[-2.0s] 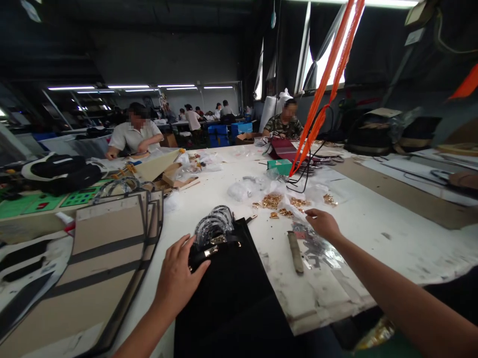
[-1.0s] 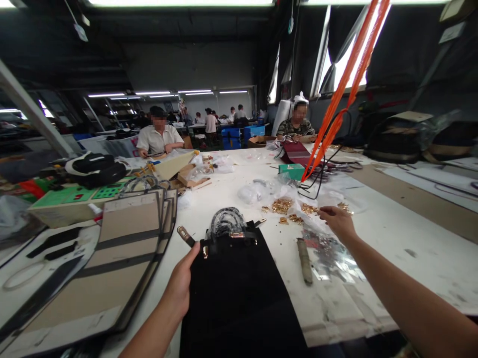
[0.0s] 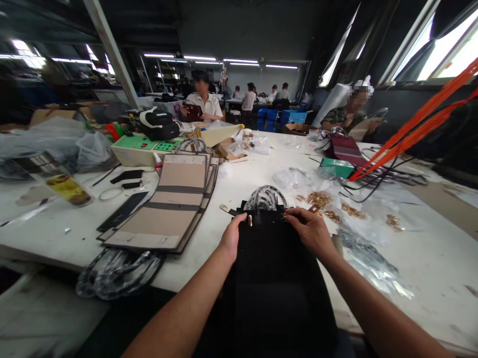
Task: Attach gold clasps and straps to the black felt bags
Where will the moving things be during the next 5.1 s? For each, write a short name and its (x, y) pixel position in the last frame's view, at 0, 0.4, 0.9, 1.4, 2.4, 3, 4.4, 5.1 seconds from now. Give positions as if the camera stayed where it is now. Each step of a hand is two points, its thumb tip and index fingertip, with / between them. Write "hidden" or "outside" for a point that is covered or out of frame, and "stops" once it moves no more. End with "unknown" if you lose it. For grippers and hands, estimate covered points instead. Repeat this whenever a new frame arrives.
small gold clasp: (285, 215) (281, 219) (274, 221) (274, 223) hidden (275, 222) hidden hidden
right hand: (286, 216)/(284, 213) (283, 216)/(281, 216) (280, 224)/(273, 222) (277, 226)/(271, 223) (274, 227)/(272, 225) (276, 225)/(272, 220) (273, 228)/(269, 230) (273, 232)/(267, 232)

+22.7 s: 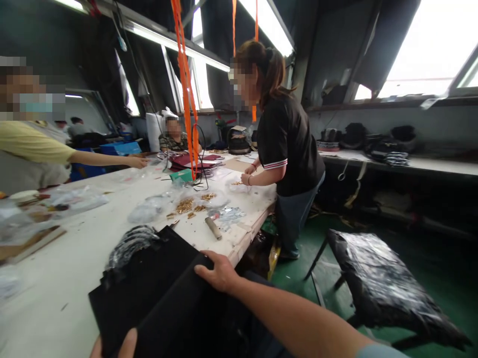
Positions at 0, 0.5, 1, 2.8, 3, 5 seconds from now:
black felt bag with wrapped handles: (157, 303) (163, 308) (167, 310) (165, 302) (168, 302) (165, 305)
right hand: (195, 269)/(197, 254) (198, 270)/(197, 255) (199, 273)/(200, 258) (199, 274)/(200, 258) (199, 274)/(201, 259) (216, 219)/(216, 218)

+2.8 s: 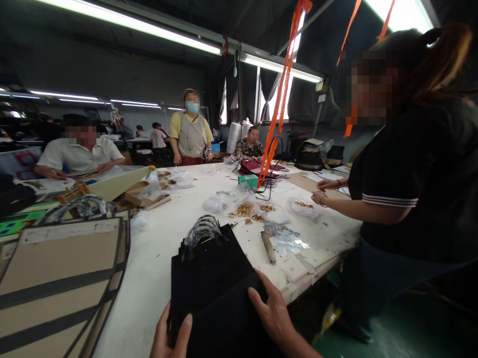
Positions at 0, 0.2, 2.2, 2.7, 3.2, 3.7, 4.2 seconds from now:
right hand: (252, 288)/(254, 270) (252, 288)/(254, 271) (274, 233)/(274, 231) (266, 217)/(265, 214) (270, 213)/(269, 208) (274, 205)/(277, 202) (241, 222)/(242, 221)

